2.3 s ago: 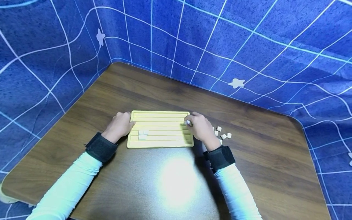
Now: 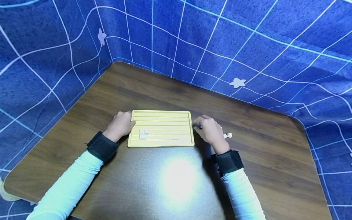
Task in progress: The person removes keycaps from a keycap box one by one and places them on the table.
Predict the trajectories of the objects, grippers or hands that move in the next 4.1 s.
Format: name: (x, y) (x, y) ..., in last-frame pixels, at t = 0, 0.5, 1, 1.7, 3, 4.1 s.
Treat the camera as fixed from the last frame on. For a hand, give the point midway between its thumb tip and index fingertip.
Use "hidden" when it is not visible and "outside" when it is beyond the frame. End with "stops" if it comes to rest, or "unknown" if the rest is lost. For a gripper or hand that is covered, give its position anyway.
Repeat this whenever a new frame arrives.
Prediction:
small white keycap: (146, 131) (146, 131) (146, 131) (146, 132) (156, 130) (216, 132)
right hand: (191, 126) (167, 128) (149, 129) (145, 132) (154, 131) (214, 133)

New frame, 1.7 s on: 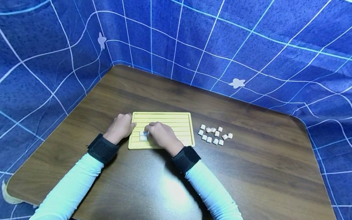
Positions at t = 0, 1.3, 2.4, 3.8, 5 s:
small white keycap: (146, 133) (156, 132) (216, 133) (227, 141) (227, 141)
right hand: (146, 133) (154, 132) (214, 134) (225, 142) (177, 128)

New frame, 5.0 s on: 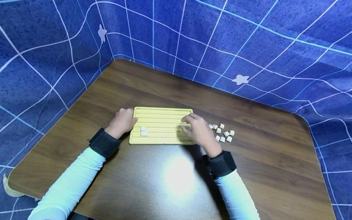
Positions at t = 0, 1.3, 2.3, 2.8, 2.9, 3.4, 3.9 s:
wide white keycap: (144, 133) (144, 134) (147, 134) (169, 128) (177, 128) (212, 131) (231, 137)
right hand: (178, 124) (141, 135) (144, 135) (167, 129) (175, 129) (209, 131) (230, 137)

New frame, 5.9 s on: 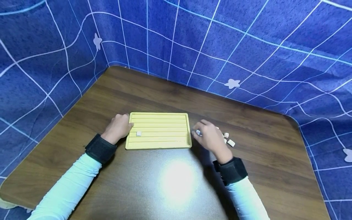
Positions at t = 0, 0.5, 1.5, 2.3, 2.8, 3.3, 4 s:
small white keycap: (139, 134) (139, 134) (138, 134) (138, 134) (159, 133) (183, 134) (204, 142)
right hand: (190, 131) (152, 133) (136, 133) (136, 134) (155, 134) (178, 135) (201, 143)

